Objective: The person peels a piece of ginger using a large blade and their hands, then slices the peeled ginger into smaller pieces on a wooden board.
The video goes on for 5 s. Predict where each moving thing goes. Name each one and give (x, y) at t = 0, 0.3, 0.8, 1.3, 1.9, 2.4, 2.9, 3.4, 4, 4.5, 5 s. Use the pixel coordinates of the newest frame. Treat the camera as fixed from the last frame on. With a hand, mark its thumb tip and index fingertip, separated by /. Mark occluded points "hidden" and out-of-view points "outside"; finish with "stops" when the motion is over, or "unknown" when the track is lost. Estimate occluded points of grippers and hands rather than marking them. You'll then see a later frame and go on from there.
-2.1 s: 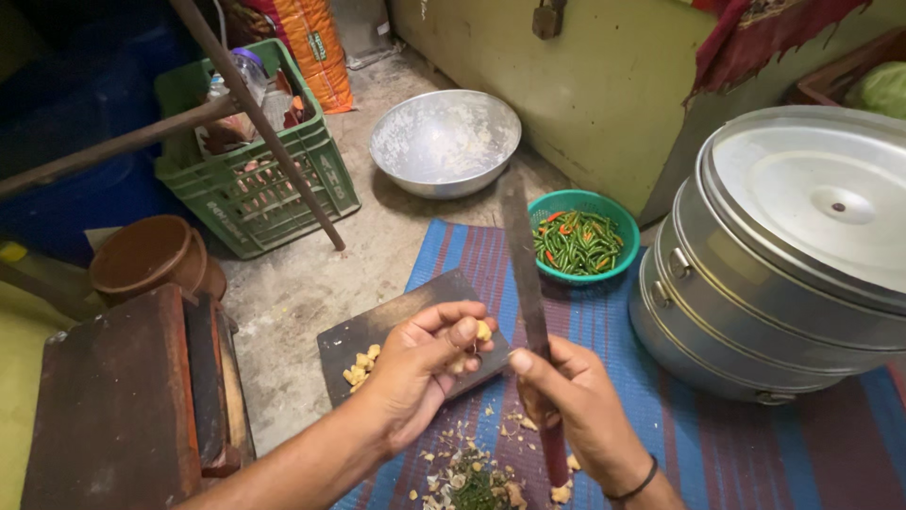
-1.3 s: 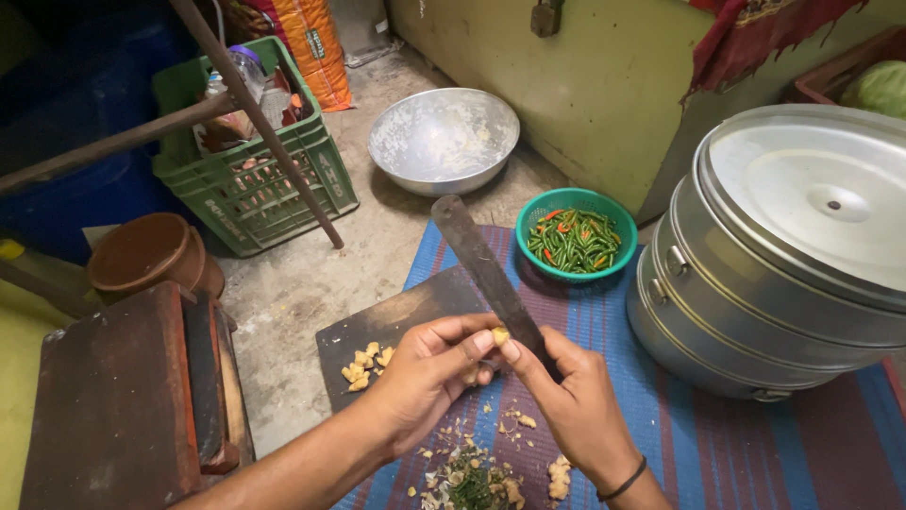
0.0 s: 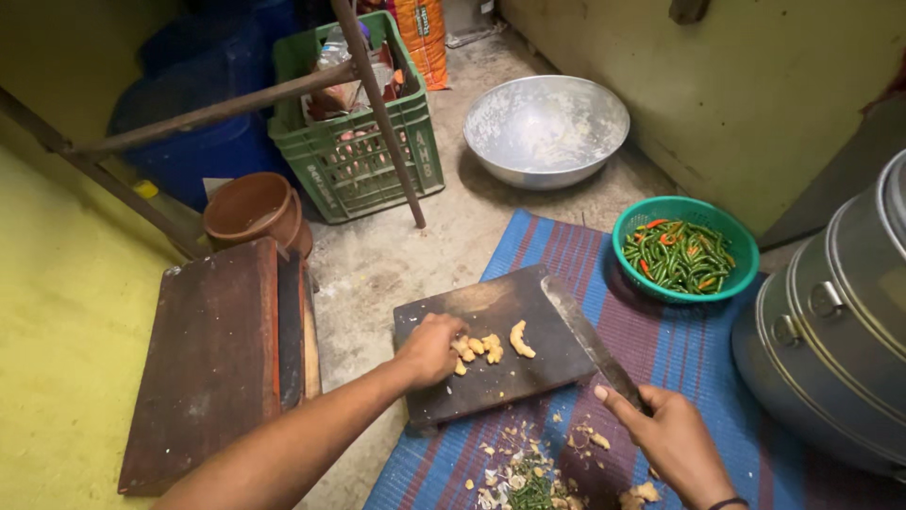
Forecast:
large knife with red handle: (606, 366) (645, 367) (683, 434) (627, 389) (615, 364) (608, 365) (613, 352) (600, 368) (596, 365) (619, 351) (627, 350)
small ginger piece: (647, 492) (647, 492) (663, 469) (625, 406) (613, 390) (607, 376) (616, 365) (596, 357) (575, 348) (620, 369) (622, 369)
left hand: (447, 347)/(462, 329) (435, 332)/(442, 308) (491, 390)/(507, 370) (568, 425)/(573, 401) (586, 377)/(610, 374) (592, 374)/(607, 371) (586, 359)/(593, 342) (588, 369)/(594, 363) (556, 333)/(566, 336) (586, 356)/(600, 353) (587, 356)/(605, 356)
right hand: (602, 393)/(626, 430) (637, 388)/(652, 425) (667, 466)/(692, 473) (614, 423)/(623, 400) (583, 416)/(607, 399) (600, 391)/(599, 391) (613, 380)/(604, 394) (598, 387)/(582, 393) (609, 386)/(599, 404) (606, 383)/(604, 375) (606, 388)/(613, 375)

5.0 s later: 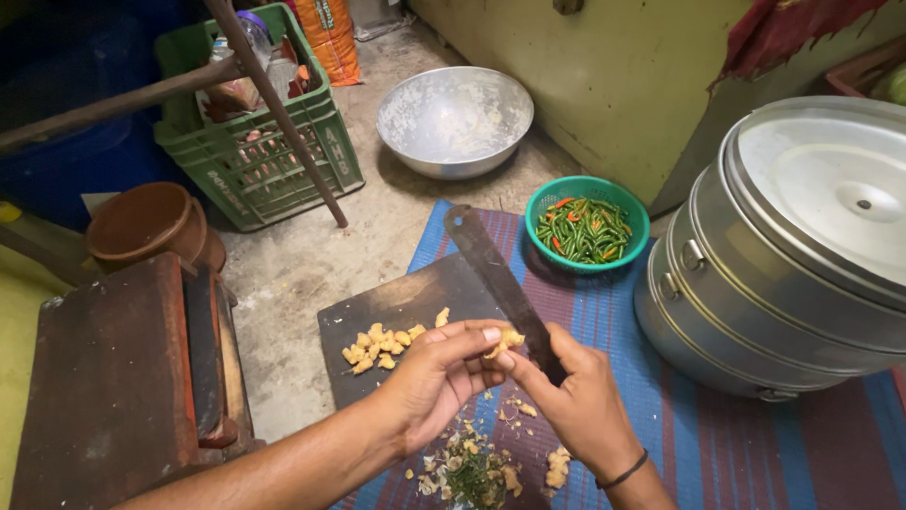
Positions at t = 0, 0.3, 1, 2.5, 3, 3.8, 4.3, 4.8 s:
large knife with red handle: (524, 320) (526, 321) (519, 327) (510, 340) (499, 351) (513, 331) (519, 362) (522, 356)
small ginger piece: (507, 340) (507, 340) (502, 342) (499, 358) (498, 353) stops
left hand: (487, 332)/(506, 329) (488, 332)/(504, 331) (485, 326)/(487, 332) (485, 342)/(489, 341) (482, 341)/(490, 334) (480, 334)/(500, 330) stops
right hand: (507, 359)/(515, 346) (509, 345)/(520, 349) (500, 361)/(502, 350) (492, 372)/(511, 361) (488, 373)/(520, 387) (494, 369)/(533, 359) (496, 371)/(532, 371) (497, 367)/(531, 368)

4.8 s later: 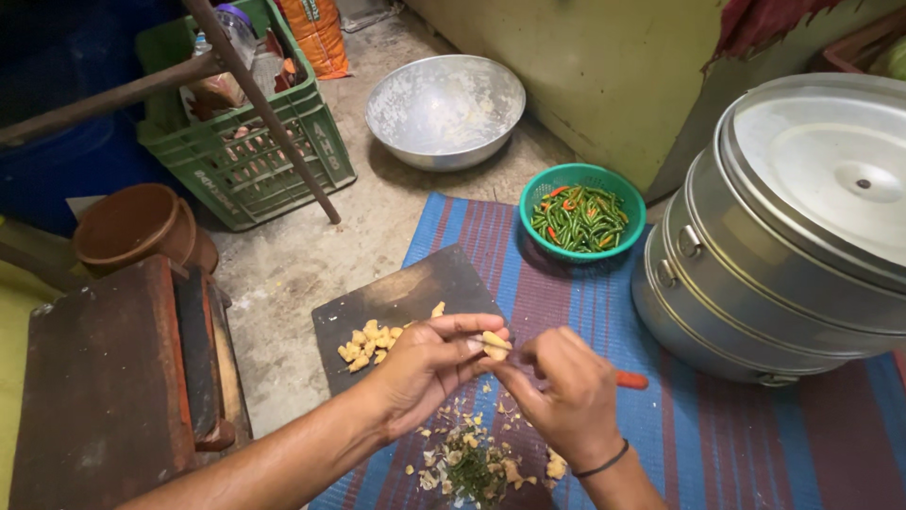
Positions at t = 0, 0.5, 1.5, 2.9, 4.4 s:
large knife with red handle: (515, 353) (514, 366) (503, 334) (616, 370) (528, 343)
small ginger piece: (494, 344) (498, 346) (482, 335) (407, 334) hidden
left hand: (476, 342)/(496, 324) (481, 344)/(497, 327) (467, 329)/(479, 322) (398, 349)/(404, 344) (466, 351)/(480, 343)
right hand: (490, 365)/(524, 364) (494, 367)/(520, 374) (503, 355)/(497, 354) (609, 403)/(617, 398) (508, 356)/(506, 353)

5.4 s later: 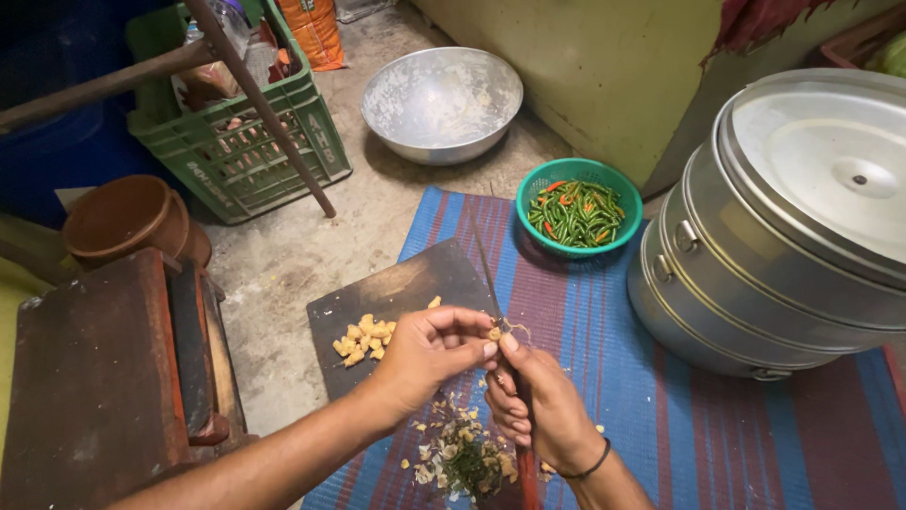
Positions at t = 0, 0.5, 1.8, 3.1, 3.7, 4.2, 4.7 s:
large knife with red handle: (505, 337) (509, 333) (521, 327) (510, 339) (508, 329) (508, 325) (511, 322)
left hand: (485, 345)/(491, 326) (473, 340)/(480, 321) (483, 336)/(498, 329) (479, 335)/(490, 336) (480, 330)/(493, 331) (474, 321)/(488, 317) (478, 327)/(500, 330)
right hand: (514, 336)/(507, 382) (497, 341)/(496, 366) (520, 343)/(518, 371) (494, 358)/(499, 354) (501, 346)/(500, 370) (507, 336)/(500, 370) (497, 340)/(503, 348)

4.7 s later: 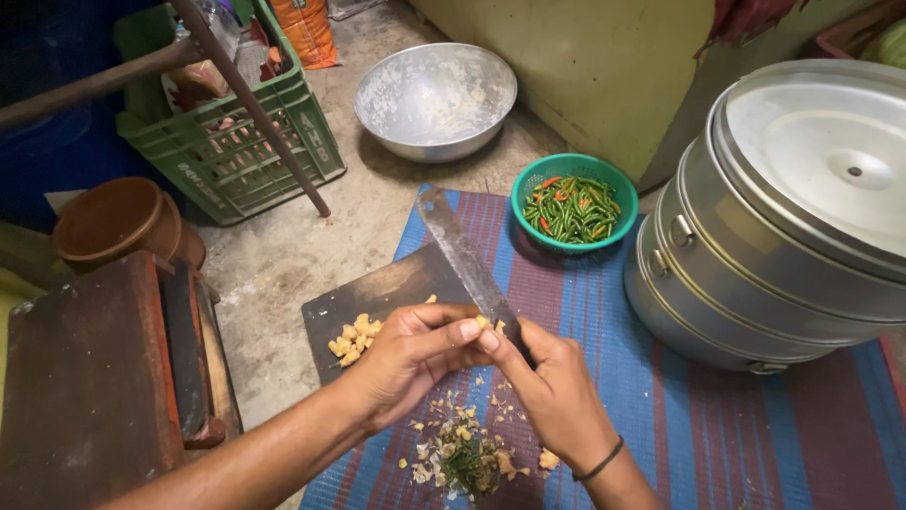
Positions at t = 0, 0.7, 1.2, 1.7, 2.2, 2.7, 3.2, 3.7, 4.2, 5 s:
large knife with red handle: (503, 317) (500, 315) (506, 316) (489, 327) (495, 348) (514, 307) (513, 312) (507, 318) (524, 316) (526, 318)
small ginger piece: (483, 323) (481, 317) (467, 306) (485, 339) (489, 333) (485, 317) (496, 334) (499, 336) (484, 318) (499, 334)
left hand: (468, 323)/(491, 325) (468, 314)/(482, 318) (451, 296)/(470, 303) (468, 325)/(473, 328) (474, 324)/(479, 325) (473, 328)/(487, 300) (486, 347)/(498, 324) (490, 342)/(494, 318) (486, 335)/(498, 310) (479, 328)/(502, 330)
right hand: (488, 335)/(494, 344) (506, 325)/(499, 374) (516, 321)/(513, 365) (475, 352)/(509, 350) (491, 350)/(504, 352) (509, 333)/(496, 334) (505, 341)/(492, 340) (510, 337)/(504, 366) (540, 324)/(523, 364) (502, 360)/(506, 338)

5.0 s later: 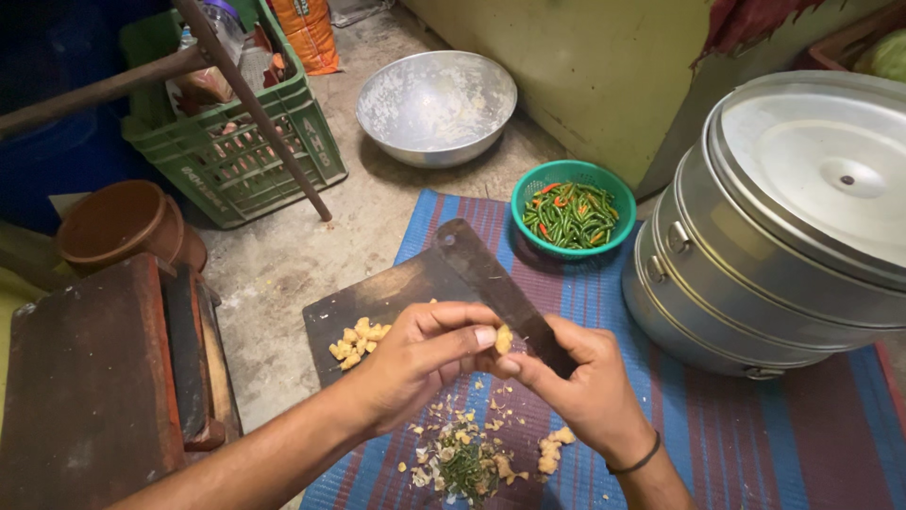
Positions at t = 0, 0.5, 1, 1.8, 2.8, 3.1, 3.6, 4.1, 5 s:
large knife with red handle: (528, 323) (516, 325) (513, 328) (503, 327) (558, 337) (565, 402) (579, 419) (515, 455) (606, 291)
small ginger piece: (503, 339) (501, 343) (501, 342) (460, 314) hidden hidden hidden hidden hidden
small ginger piece: (503, 469) (503, 469) (503, 469) (503, 469) (503, 469) (503, 469) (503, 469) (513, 463) (662, 484)
left hand: (482, 332)/(505, 334) (484, 332)/(506, 337) (483, 332)/(502, 336) (451, 314)/(461, 316) (351, 315)/(352, 319) (412, 373)/(403, 385) (440, 418)/(441, 420) (426, 492)/(422, 491) (538, 352)/(541, 333)
right hand: (505, 364)/(509, 343) (499, 365)/(512, 352) (501, 359)/(511, 355) (496, 347)/(510, 368) (541, 350)/(565, 373) (561, 432)/(563, 420) (573, 450)/(576, 424) (505, 471)/(510, 448) (573, 365)/(577, 344)

